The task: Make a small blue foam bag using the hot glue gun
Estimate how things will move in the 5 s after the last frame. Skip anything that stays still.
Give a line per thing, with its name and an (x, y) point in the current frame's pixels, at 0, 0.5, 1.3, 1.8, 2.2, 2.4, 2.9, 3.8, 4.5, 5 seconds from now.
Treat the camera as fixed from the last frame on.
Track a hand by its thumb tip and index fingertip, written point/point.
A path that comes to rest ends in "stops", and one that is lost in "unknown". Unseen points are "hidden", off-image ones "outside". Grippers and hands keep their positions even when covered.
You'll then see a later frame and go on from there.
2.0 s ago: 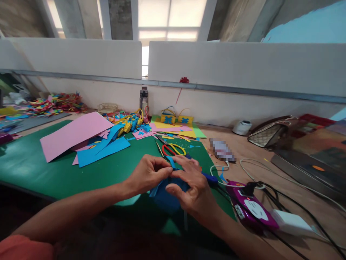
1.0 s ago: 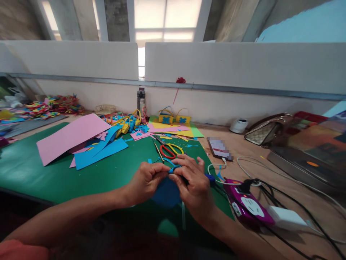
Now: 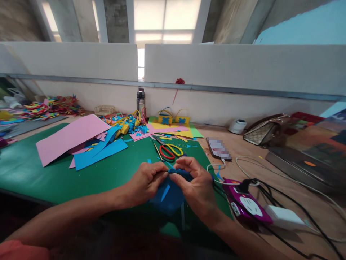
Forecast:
small blue foam bag: (169, 191) (167, 195) (164, 198) (169, 191) (165, 196) (164, 195) (164, 199) (165, 201) (164, 200) (162, 202)
left hand: (167, 173)/(165, 181) (167, 175)/(160, 184) (166, 175)/(158, 186) (168, 182)/(165, 185) (170, 173)/(163, 180) (168, 173)/(164, 180) (164, 177)/(160, 182) (167, 176)/(163, 182) (167, 174)/(165, 180) (169, 177)/(166, 179)
right hand: (171, 172)/(176, 163) (169, 178)/(170, 164) (169, 178)/(171, 161) (174, 171)/(178, 158) (168, 175)/(171, 161) (168, 176)/(170, 162) (168, 180)/(169, 163) stops

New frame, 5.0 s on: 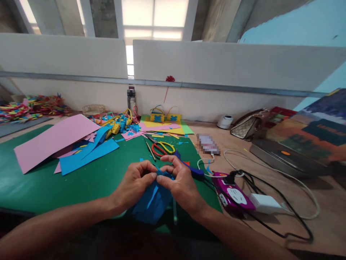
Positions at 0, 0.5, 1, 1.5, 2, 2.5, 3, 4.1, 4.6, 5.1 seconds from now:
small blue foam bag: (154, 199) (152, 199) (159, 176) (155, 165) (154, 163) (158, 164) (159, 161) (159, 173) (159, 178) (155, 180)
left hand: (159, 174)/(157, 176) (158, 171)/(156, 177) (153, 170)/(156, 165) (148, 167)/(152, 172) (147, 170)/(154, 171) (140, 169)/(148, 172) (138, 167)/(147, 172) (157, 166)/(152, 169) (155, 170)/(157, 170) (153, 174)/(153, 180)
right hand: (157, 176)/(160, 160) (155, 175)/(159, 160) (164, 162)/(170, 151) (164, 165)/(158, 160) (162, 167)/(158, 173) (173, 166)/(168, 173) (176, 160)/(173, 168) (165, 165)/(162, 168) (165, 170)/(161, 175) (163, 177)/(159, 182)

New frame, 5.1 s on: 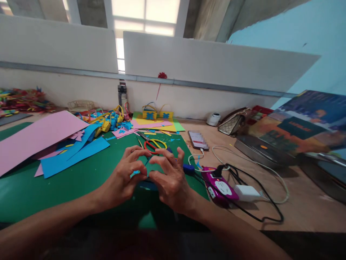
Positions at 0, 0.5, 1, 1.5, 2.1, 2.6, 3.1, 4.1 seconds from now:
small blue foam bag: (147, 178) (134, 157) (133, 170) (131, 171) (129, 170) (130, 169) (132, 170) (133, 170)
left hand: (145, 171)/(145, 177) (124, 163)/(127, 164) (118, 192)/(117, 188) (123, 199)/(117, 196) (121, 198)/(114, 196) (122, 199)/(118, 192) stops
right hand: (155, 174)/(151, 179) (135, 161)/(136, 165) (131, 185)/(128, 185) (132, 190)/(126, 189) (130, 189)/(126, 193) (136, 187)/(130, 183) (152, 190)/(140, 180) (159, 188)/(149, 177)

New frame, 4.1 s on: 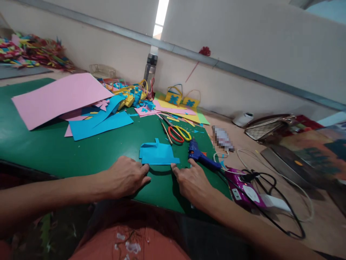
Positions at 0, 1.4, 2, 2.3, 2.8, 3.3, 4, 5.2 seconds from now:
small blue foam bag: (158, 155) (155, 152) (172, 144) (176, 145) (179, 141) (182, 140) (179, 138) (177, 138)
left hand: (148, 178)/(143, 173) (147, 177)/(140, 173) (159, 124)/(165, 131) (178, 137)/(179, 141) (176, 149)/(173, 142) (174, 144)/(171, 138) (177, 150)/(170, 148) (179, 145)/(173, 146)
right hand: (182, 178)/(171, 164) (172, 165)/(169, 168) (193, 157)/(196, 165) (195, 154)/(195, 160) (194, 145)/(193, 156) (190, 148)/(185, 156) (189, 145)/(186, 151) (188, 160)/(183, 157)

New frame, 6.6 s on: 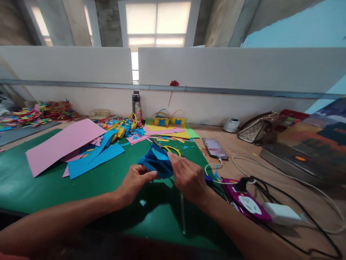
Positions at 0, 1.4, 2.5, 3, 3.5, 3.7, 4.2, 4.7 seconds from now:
small blue foam bag: (158, 162) (164, 157) (166, 167) (167, 166) (166, 166) (166, 167) (161, 171) (159, 168)
left hand: (159, 172)/(159, 176) (149, 161)/(158, 169) (162, 181)/(163, 159) (156, 166)/(163, 162) (154, 169)/(162, 157) (152, 169)/(162, 158) (156, 176)/(168, 165) unknown
right hand: (174, 163)/(165, 154) (169, 170)/(167, 177) (159, 176)/(157, 189) (160, 176)/(157, 182) (164, 177)/(163, 180) (162, 179)/(163, 179) (159, 179)/(160, 188) (152, 195)/(153, 190)

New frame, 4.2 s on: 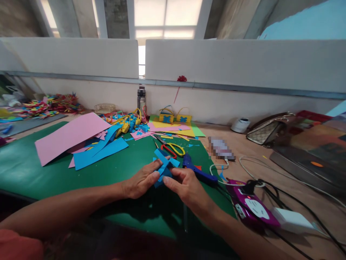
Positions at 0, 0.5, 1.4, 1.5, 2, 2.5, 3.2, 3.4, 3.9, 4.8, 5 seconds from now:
small blue foam bag: (165, 168) (163, 165) (163, 173) (162, 172) (162, 173) (164, 169) (161, 173) (158, 169) (161, 170) (162, 173) (163, 174)
right hand: (163, 176)/(164, 185) (155, 191)/(156, 187) (161, 187)/(167, 196) (160, 188)/(170, 197) (161, 177)/(167, 194) (161, 181)/(158, 188) (162, 169)/(154, 170) (159, 176)/(163, 180) (166, 169)/(164, 169) (165, 173)/(166, 149) (163, 177)/(162, 153)

